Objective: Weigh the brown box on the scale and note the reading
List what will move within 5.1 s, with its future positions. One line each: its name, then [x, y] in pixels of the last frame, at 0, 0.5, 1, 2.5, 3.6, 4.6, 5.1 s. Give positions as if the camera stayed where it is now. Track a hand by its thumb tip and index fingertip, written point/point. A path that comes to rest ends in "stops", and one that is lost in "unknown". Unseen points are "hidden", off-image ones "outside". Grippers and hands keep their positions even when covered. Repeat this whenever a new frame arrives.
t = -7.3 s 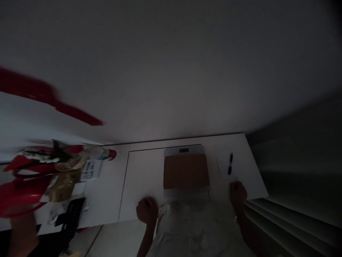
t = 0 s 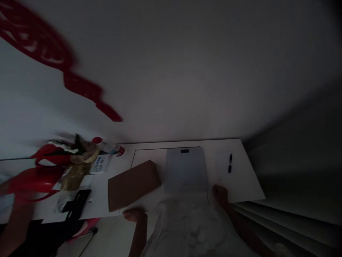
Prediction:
brown cardboard box: [134, 186] [134, 186] [134, 185] [186, 170] stops
right hand: [214, 185]/[216, 194] [212, 185]/[214, 193] [212, 185]/[213, 193] [206, 183]/[206, 168] [222, 180]/[222, 177] [222, 185]/[223, 189] [222, 186]/[223, 190]

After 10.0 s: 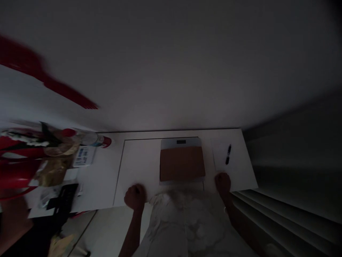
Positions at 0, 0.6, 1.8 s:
left hand: [137, 185]/[139, 190] [137, 189]/[137, 195] [141, 181]/[144, 181]
right hand: [218, 175]/[218, 179] [219, 178]/[219, 181] [214, 172]/[214, 171]

